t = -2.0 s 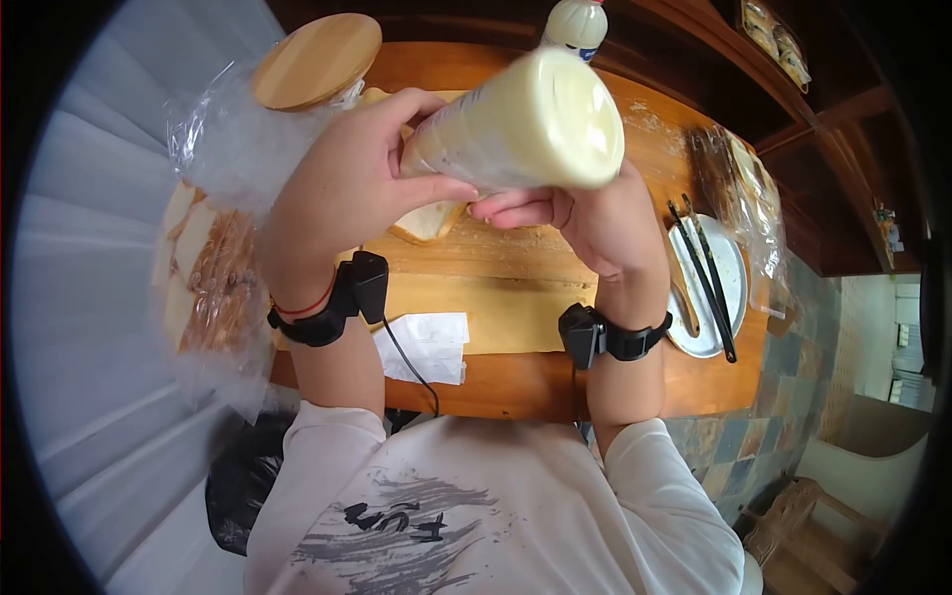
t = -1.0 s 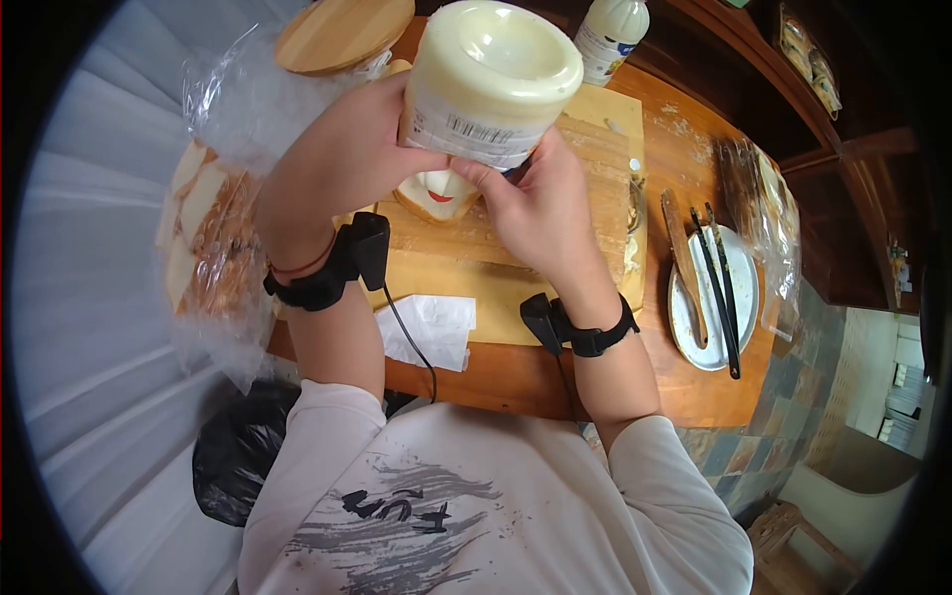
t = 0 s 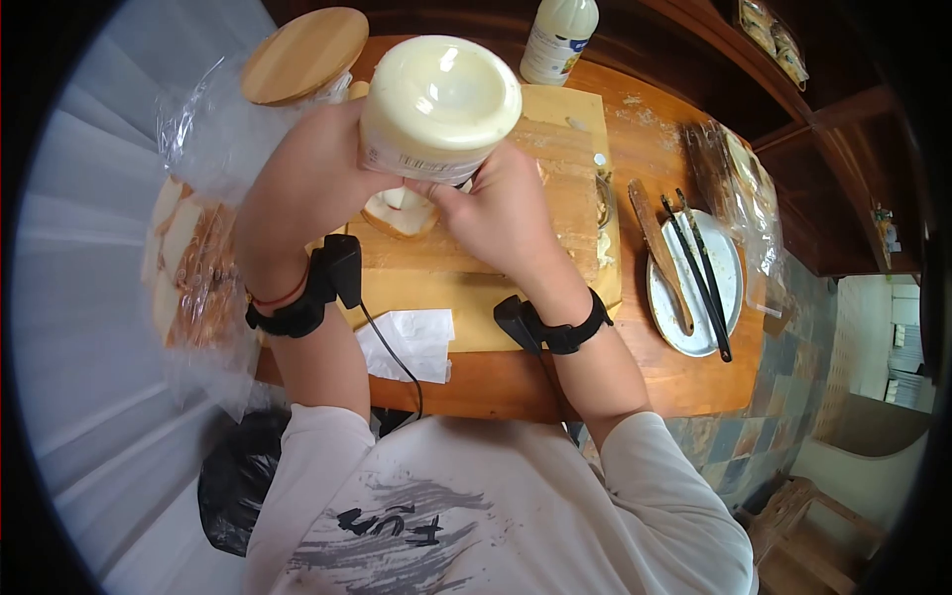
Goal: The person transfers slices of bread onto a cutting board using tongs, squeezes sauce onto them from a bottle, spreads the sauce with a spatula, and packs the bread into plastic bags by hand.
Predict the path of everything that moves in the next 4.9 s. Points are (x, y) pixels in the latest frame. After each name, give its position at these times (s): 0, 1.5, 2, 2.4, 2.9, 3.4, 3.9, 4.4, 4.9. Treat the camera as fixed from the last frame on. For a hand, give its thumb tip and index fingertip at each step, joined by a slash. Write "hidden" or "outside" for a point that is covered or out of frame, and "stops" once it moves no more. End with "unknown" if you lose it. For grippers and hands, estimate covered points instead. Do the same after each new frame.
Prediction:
sauce squeeze bottle with red cap: (436, 122) (639, 172) (639, 194) (682, 112) (677, 124) stops
wooden spatula: (659, 253) (659, 253) (659, 253) (659, 253) (659, 253) (659, 253) (661, 242) (451, 229) (456, 244)
left hand: (423, 172)/(408, 132) (621, 202)/(618, 132) (615, 154)/(640, 167) (583, 138)/(564, 133) (481, 76)/(476, 86) (377, 99)/(389, 107) (398, 321)/(382, 323) (412, 344)/(398, 347) (410, 343)/(398, 341)
right hand: (420, 181)/(431, 139) (671, 175)/(679, 139) (662, 245)/(669, 188) (690, 127)/(702, 122) (688, 139)/(700, 149) (677, 303)/(687, 294) (685, 295)/(692, 282) (514, 265)/(492, 226) (524, 283)/(500, 242)

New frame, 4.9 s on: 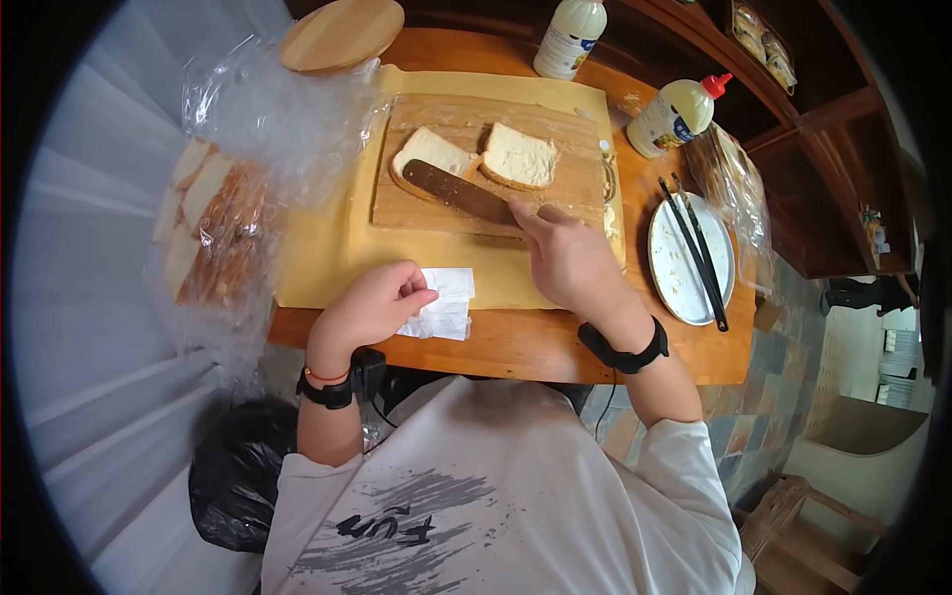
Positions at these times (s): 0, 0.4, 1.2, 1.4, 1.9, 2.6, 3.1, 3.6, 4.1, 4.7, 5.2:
wooden spatula: (483, 204) (510, 188) (520, 158) (484, 192) (546, 196) (632, 198) (629, 192) (624, 190) (632, 189) stops
black tongs: (696, 253) (696, 253) (696, 253) (696, 253) (696, 253) (696, 253) (696, 253) (696, 253) (688, 228) (718, 275) (744, 331)
left hand: (433, 298)/(420, 298) (433, 296)/(420, 297) (433, 292)/(419, 297) (433, 290)/(418, 297) (434, 291)/(419, 296) (434, 289)/(420, 294) (436, 283)/(423, 288) (437, 279)/(423, 288) (459, 280)/(438, 295) (745, 245)/(728, 228) (752, 235)/(747, 232)
right hand: (545, 238)/(524, 202) (563, 226)/(545, 195) (551, 199)/(540, 167) (536, 219)/(516, 186) (583, 233)/(572, 201) (646, 242)/(645, 218) (642, 235)/(640, 206) (626, 242)/(630, 206) (694, 259)/(704, 238) (735, 324)/(740, 317) (752, 374)/(757, 368)

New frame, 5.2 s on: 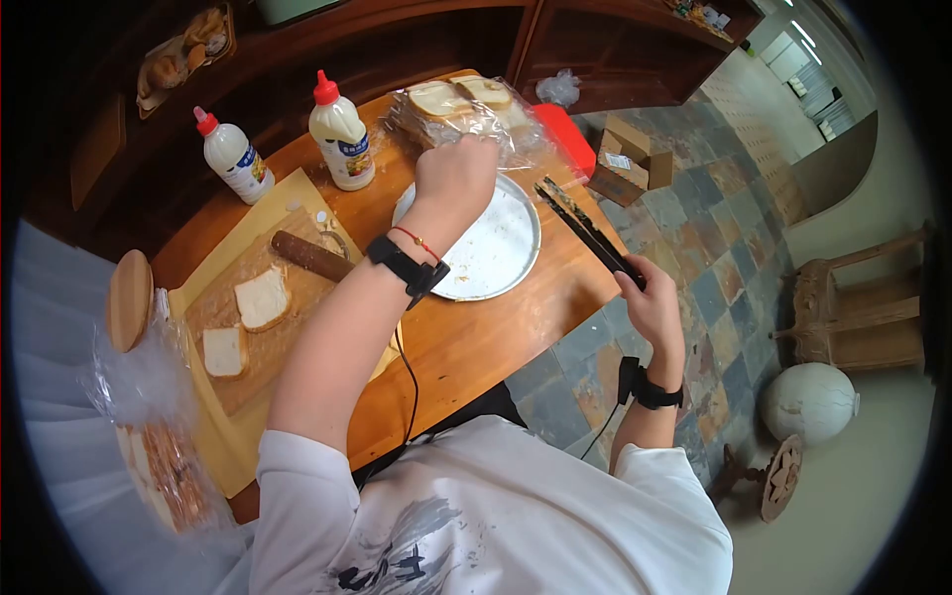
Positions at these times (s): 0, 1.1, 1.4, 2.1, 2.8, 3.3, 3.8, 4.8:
black tongs: (591, 235) (531, 200) (555, 196) (531, 195) (538, 169) (495, 146) (509, 153) (545, 180)
slice of white bread: hidden hidden hidden hidden hidden hidden (486, 103) (467, 111)
clear plastic bag of bread slices: (464, 119) (456, 113) (452, 107) (452, 111) (447, 111) (448, 110) (446, 115) (456, 117)
left hand: (483, 162)/(480, 163) (490, 162)/(481, 165) (484, 136)/(475, 143) (490, 150)/(484, 155) (488, 158)/(490, 158) (501, 162)/(494, 159) (431, 120)/(427, 153) (399, 103)/(403, 112)
right hand: (618, 276)/(624, 263) (542, 208)/(533, 219) (566, 206)/(556, 217) (543, 199)/(536, 210) (544, 158)/(542, 181) (504, 148)/(498, 162) (512, 147)/(504, 156) (558, 181)/(550, 191)

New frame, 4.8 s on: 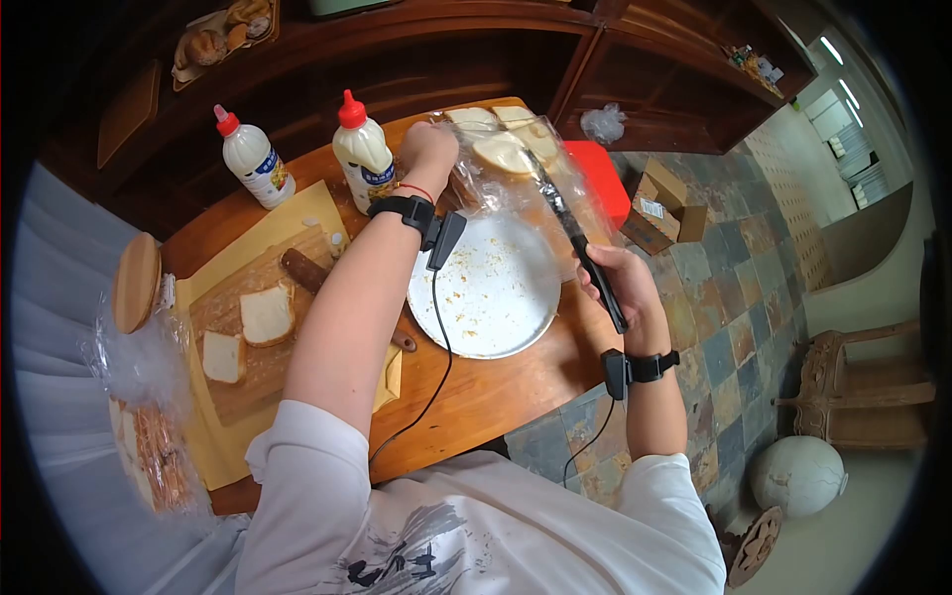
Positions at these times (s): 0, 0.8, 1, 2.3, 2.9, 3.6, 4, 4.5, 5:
black tongs: (576, 238) (650, 394) (627, 414) (249, 466) (197, 459) (171, 475) (157, 485) (275, 384) (277, 364)
slice of white bread: (504, 155) (625, 280) (625, 280) (264, 378) (265, 371) (273, 370) stops
clear plastic bag of bread slices: (494, 149) (504, 161) (471, 175) (387, 220) stops
left hand: (435, 126)/(439, 137) (465, 157)/(436, 146) (482, 195)/(477, 207) (170, 397)/(179, 408) (173, 389)/(183, 406) (173, 388)/(184, 404) (173, 389)/(185, 402) (130, 342)/(139, 336) (125, 317)/(137, 306)
right hand: (590, 247)/(578, 256) (677, 397)/(658, 394) (686, 406)/(663, 401) (366, 416)/(374, 417) (371, 373)/(374, 352) (383, 339)/(365, 322) (396, 326)/(381, 309) (473, 303)/(479, 296) (464, 287)/(472, 276)

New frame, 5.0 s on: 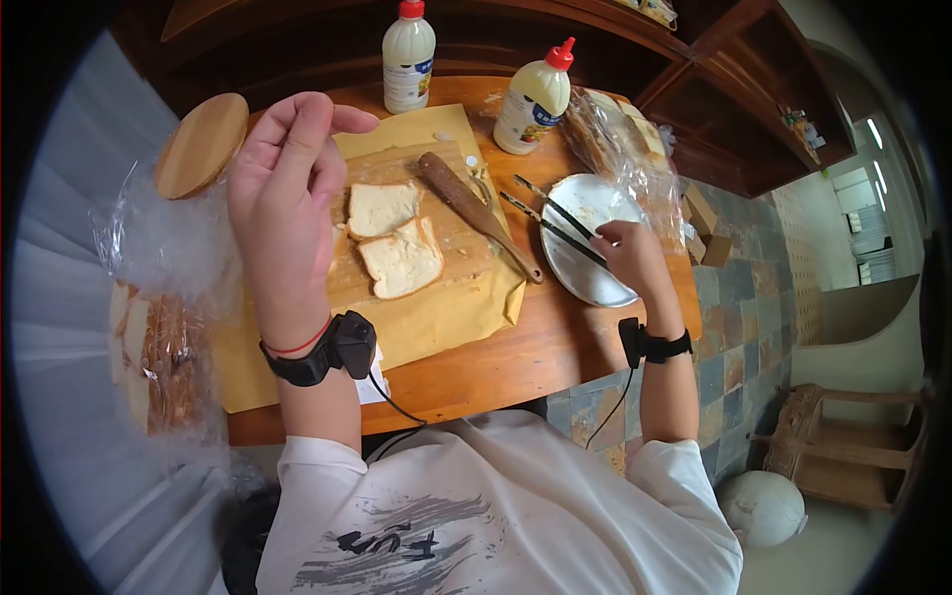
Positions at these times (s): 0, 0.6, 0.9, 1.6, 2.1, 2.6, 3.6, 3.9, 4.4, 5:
sauce squeeze bottle with red cap: (533, 104) (530, 102) (539, 113) (547, 163) (576, 165) (499, 142) (415, 159) (408, 160) (424, 158) (419, 156)
black tongs: (565, 226) (543, 223) stops
left hand: (308, 105)/(333, 101) (294, 104)/(322, 110) (320, 111)/(341, 102) (361, 134)/(365, 131) (374, 130)/(388, 124) (393, 130)/(389, 131) (401, 220)/(392, 172) (413, 226)/(383, 186) (421, 221)/(401, 185) (416, 214)/(388, 179)
right hand: (596, 238)/(599, 231) (525, 93)/(537, 93) (565, 80)/(559, 88) (537, 138)/(529, 115) (588, 146)/(540, 138) (549, 118)/(483, 109) (406, 226)/(416, 172) (400, 224)/(411, 180) (414, 217)/(424, 181) (408, 218)/(414, 181)

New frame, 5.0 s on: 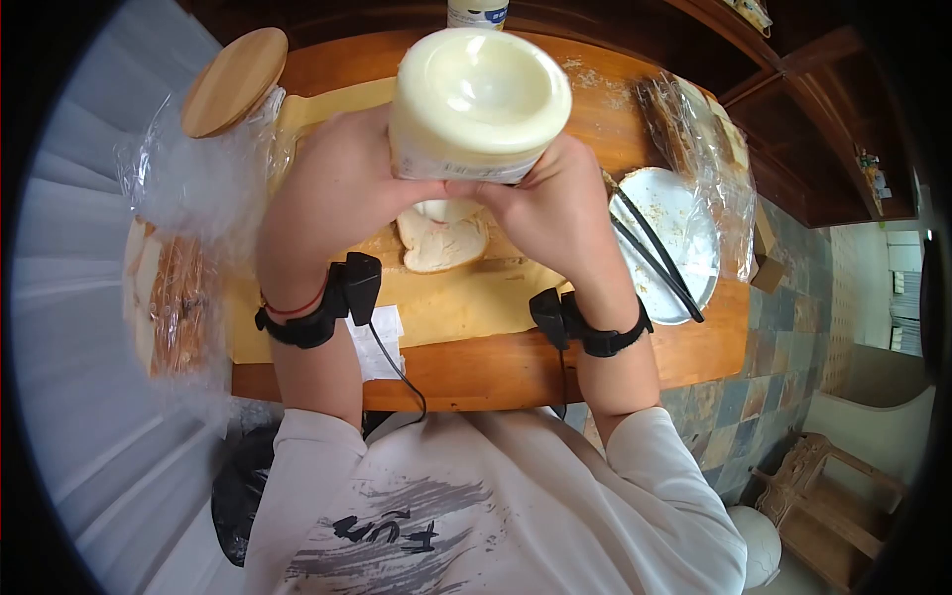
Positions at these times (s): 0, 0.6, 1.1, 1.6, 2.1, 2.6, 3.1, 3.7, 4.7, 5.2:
sauce squeeze bottle with red cap: (476, 116) (479, 79) (559, 77) (617, 100) (618, 98) (606, 100) stops
wooden spatula: (535, 186) (535, 186) (535, 186) (535, 186) (535, 186) (535, 195) (541, 201) (534, 258) (533, 265) (491, 256)
left hand: (463, 187)/(435, 138) (486, 97)/(469, 93) (462, 76)/(470, 92) (412, 84)/(405, 101) (421, 97)/(438, 100) (403, 79)/(441, 91) (376, 73)/(384, 79) (334, 51)/(349, 110) (344, 44)/(361, 104) (343, 41)/(350, 105)
right hand: (452, 189)/(466, 145) (550, 142)/(532, 51) (567, 110)/(582, 71) (616, 108)/(635, 108) (623, 111)/(643, 109) (569, 251)/(585, 242) (593, 259)/(602, 241) (600, 300)/(588, 263) (603, 301)/(587, 268) (569, 295)/(551, 258)

